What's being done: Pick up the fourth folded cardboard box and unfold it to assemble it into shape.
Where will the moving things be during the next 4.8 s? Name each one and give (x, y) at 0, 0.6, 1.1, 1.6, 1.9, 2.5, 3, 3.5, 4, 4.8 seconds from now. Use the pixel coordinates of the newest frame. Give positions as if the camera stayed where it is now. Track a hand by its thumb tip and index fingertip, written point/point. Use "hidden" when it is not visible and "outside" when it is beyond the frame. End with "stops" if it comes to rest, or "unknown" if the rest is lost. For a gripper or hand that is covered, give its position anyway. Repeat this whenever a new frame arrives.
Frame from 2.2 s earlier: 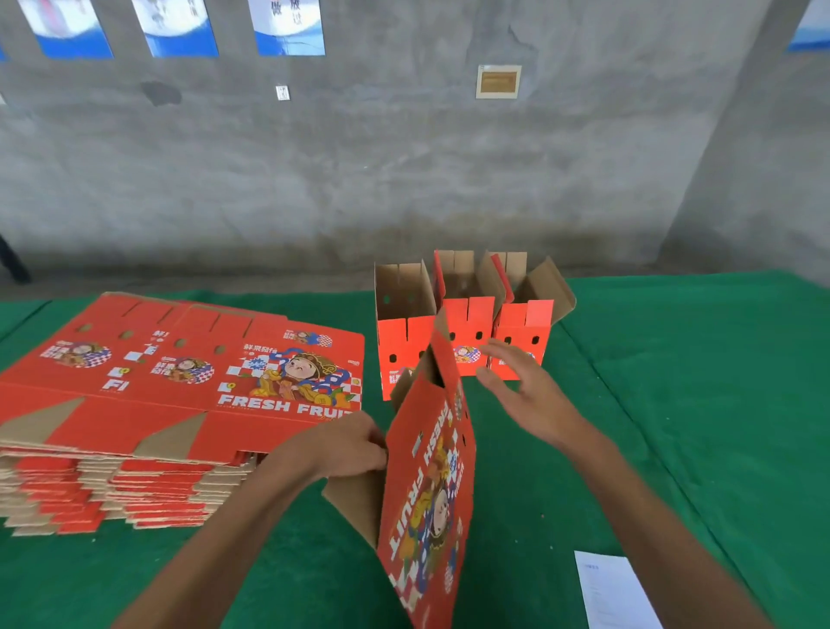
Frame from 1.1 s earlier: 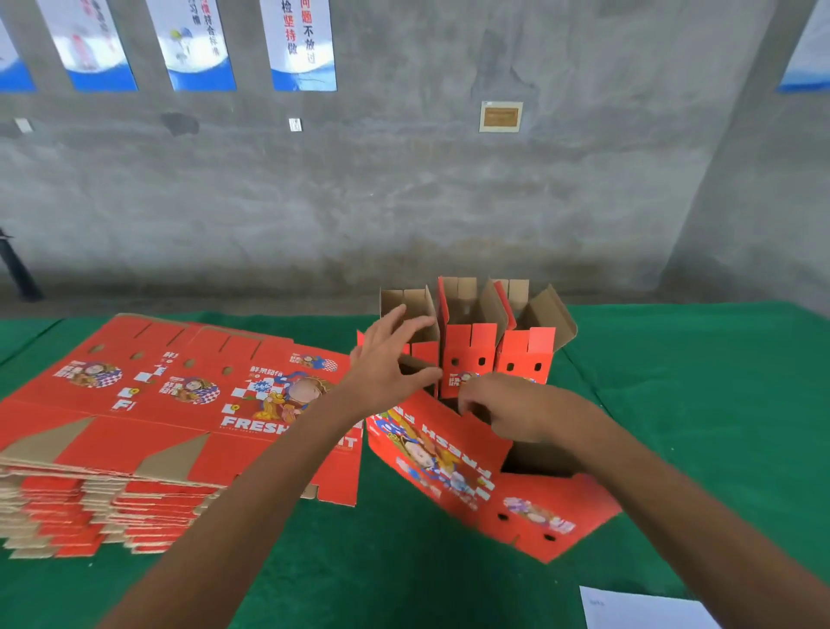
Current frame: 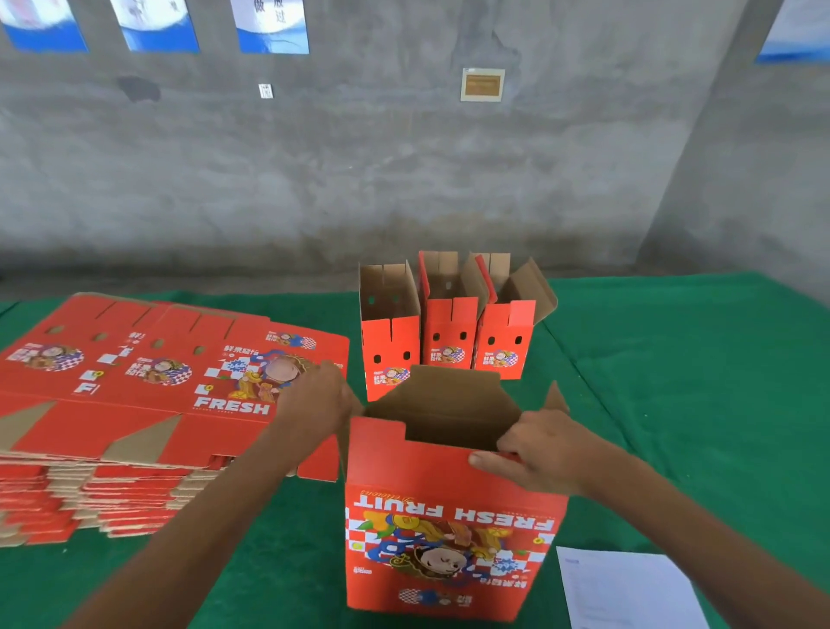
red cardboard fruit box: (447, 499) (448, 519) (452, 509) (449, 503) (453, 496) (442, 491) (444, 499) (447, 505) (447, 508) (473, 393)
left hand: (332, 399)/(330, 389) (384, 470)/(370, 430) (404, 454)/(448, 390) (400, 439)/(448, 381) (389, 432)/(413, 362) (403, 459)/(398, 440) (378, 438)/(404, 401) (426, 450)/(405, 408) (407, 433)/(390, 419) (424, 397)/(434, 394)
right hand: (473, 453)/(531, 466) (465, 475)/(484, 433) (487, 447)/(524, 371) (490, 455)/(488, 424) (490, 443)/(484, 402) (479, 435)/(472, 394) (496, 407)/(491, 409) (467, 445)/(498, 403) (522, 434)/(520, 493) (474, 416)/(477, 379)

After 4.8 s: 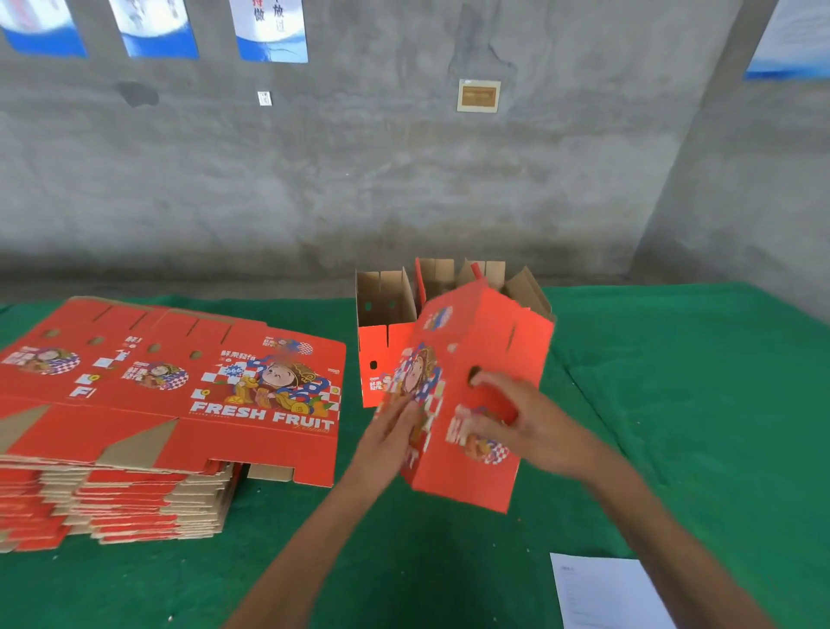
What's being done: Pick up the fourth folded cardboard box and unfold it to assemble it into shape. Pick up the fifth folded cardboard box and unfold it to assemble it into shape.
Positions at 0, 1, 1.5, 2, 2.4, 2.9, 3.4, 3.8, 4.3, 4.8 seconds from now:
red cardboard fruit box: (467, 396) (456, 434) (452, 447) (465, 461) (535, 418) (526, 378) (526, 355) stops
red cardboard fruit box: (227, 393) (227, 393) (227, 393) (227, 393) (227, 393) (227, 393) (227, 393) (227, 393) (238, 395) (244, 380)

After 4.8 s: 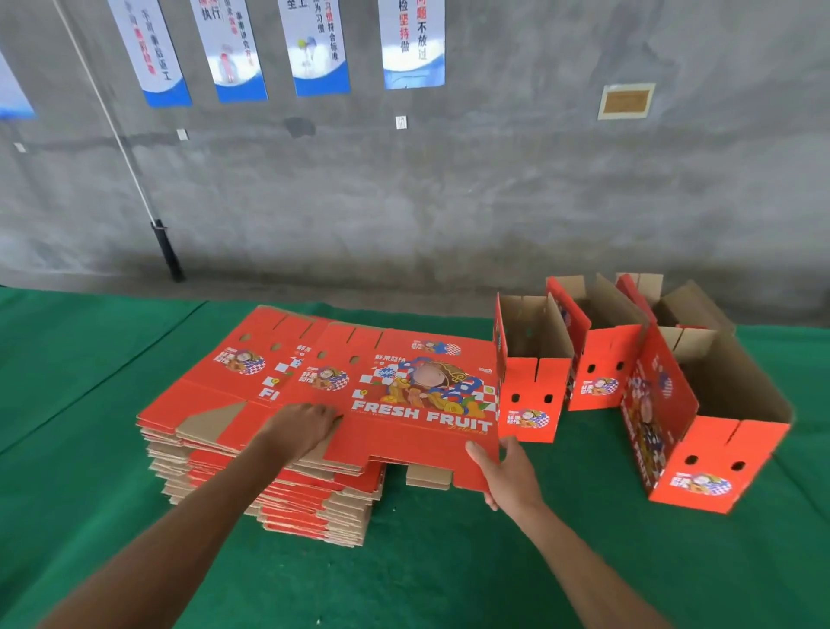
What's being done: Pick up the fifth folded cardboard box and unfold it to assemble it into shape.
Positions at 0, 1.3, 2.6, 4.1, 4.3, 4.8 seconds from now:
red cardboard fruit box: (389, 396) (720, 529) outside outside outside outside
left hand: (328, 413)/(323, 409) (515, 423)/(536, 433) (546, 526)/(584, 505) (555, 462)/(549, 559) (623, 531)/(568, 543) (622, 519)/(595, 515)
right hand: (466, 444)/(485, 448) outside (814, 604)/(791, 552) outside/(690, 552) outside/(693, 557) outside/(684, 585)

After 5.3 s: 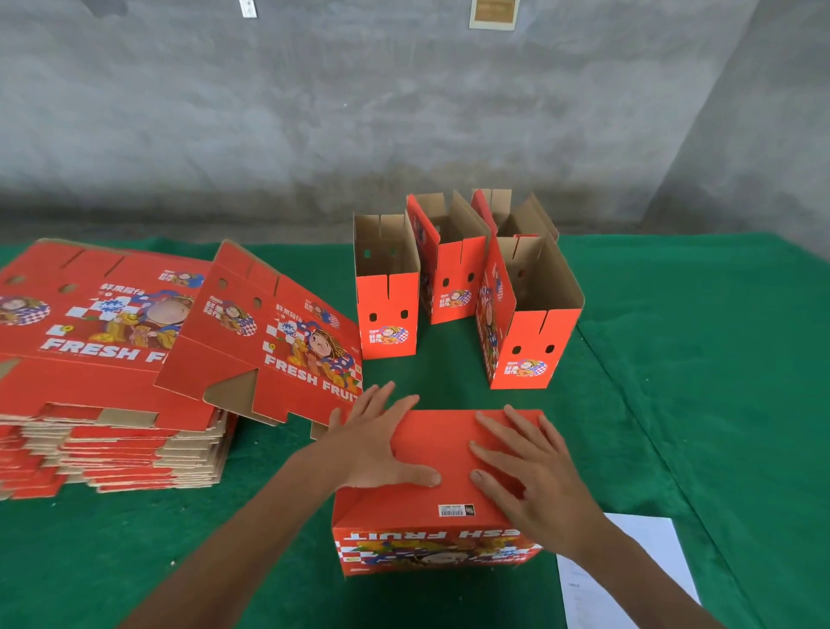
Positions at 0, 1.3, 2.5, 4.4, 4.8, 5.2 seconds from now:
red cardboard fruit box: (438, 490) (447, 491) (430, 450) (424, 454) (434, 451) (480, 439)
left hand: (438, 478)/(414, 392) (433, 446)/(388, 378) (335, 391)/(350, 408) (356, 463)/(361, 431) (369, 385)/(375, 394) (465, 421)/(439, 408)
right hand: (476, 473)/(469, 445) (511, 416)/(525, 387) (535, 418)/(509, 426) (407, 469)/(410, 470) (477, 390)/(478, 391) (533, 397)/(538, 401)

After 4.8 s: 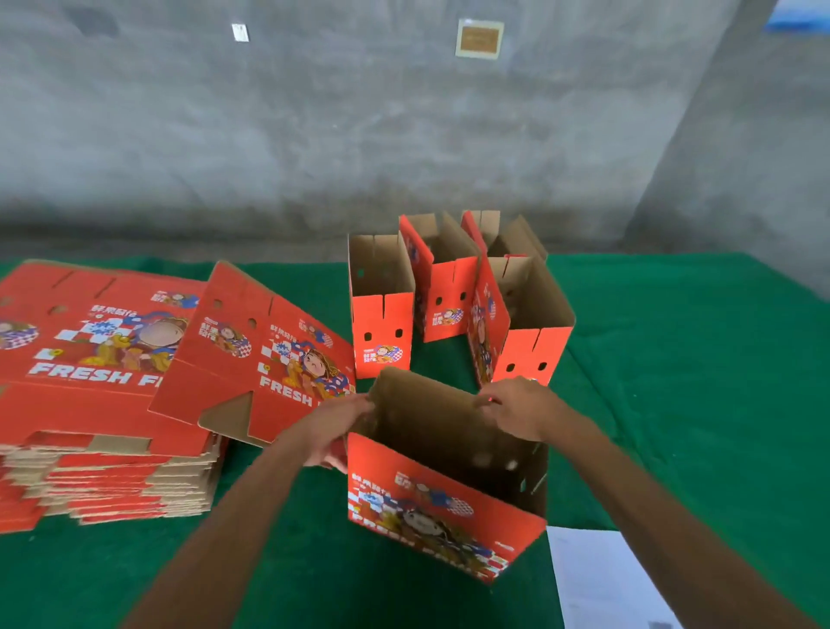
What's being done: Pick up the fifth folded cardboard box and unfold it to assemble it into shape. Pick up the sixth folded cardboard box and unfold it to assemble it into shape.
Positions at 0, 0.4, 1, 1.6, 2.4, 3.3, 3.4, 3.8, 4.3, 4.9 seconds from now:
red cardboard fruit box: (445, 473) (491, 461) (485, 362) (491, 310) (467, 328) stops
red cardboard fruit box: (257, 359) (257, 359) (257, 359) (257, 359) (268, 359) (276, 380) (294, 399) (386, 475) (388, 453) (359, 464)
left hand: (374, 403)/(380, 413) (475, 442)/(445, 427) (485, 371)/(454, 346) (491, 331)/(471, 324) (231, 404)/(172, 336) (290, 318)/(254, 284) (311, 331)/(266, 286) (354, 398)/(307, 328) (288, 448)/(310, 434) (294, 415)/(299, 400)
right hand: (483, 409)/(483, 409) (538, 415)/(542, 419) (485, 373)/(503, 352) (504, 356)/(526, 359) (285, 443)/(293, 406) (292, 378)/(306, 377) (310, 375)/(309, 372) (380, 392)/(411, 414) (486, 380)/(505, 397) (427, 522)/(454, 484)

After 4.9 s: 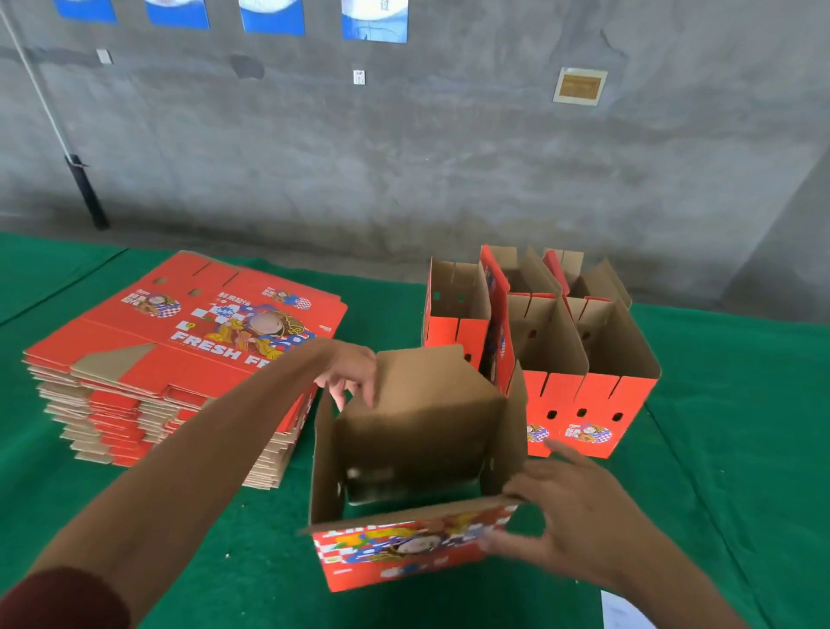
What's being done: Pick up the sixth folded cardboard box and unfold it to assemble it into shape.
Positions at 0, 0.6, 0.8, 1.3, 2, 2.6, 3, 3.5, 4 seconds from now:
red cardboard fruit box: (418, 467) (416, 464) (412, 464) (414, 464) (410, 459) (405, 475) (406, 479) (406, 481) (417, 411)
left hand: (366, 411)/(372, 399) (375, 395)/(352, 371) (348, 397)/(329, 359) (360, 425)/(377, 386) (373, 421)/(378, 403) (375, 417)/(380, 400) (382, 427)/(349, 384) (348, 403)/(338, 391) (344, 399)/(334, 421)
right hand: (479, 526)/(506, 503) (471, 444)/(501, 436) (472, 450)/(480, 428) (456, 443)/(461, 370) (486, 389)/(468, 406) (446, 417)/(447, 406) (435, 430)/(494, 390) (477, 431)/(477, 478) (461, 390)/(465, 364)

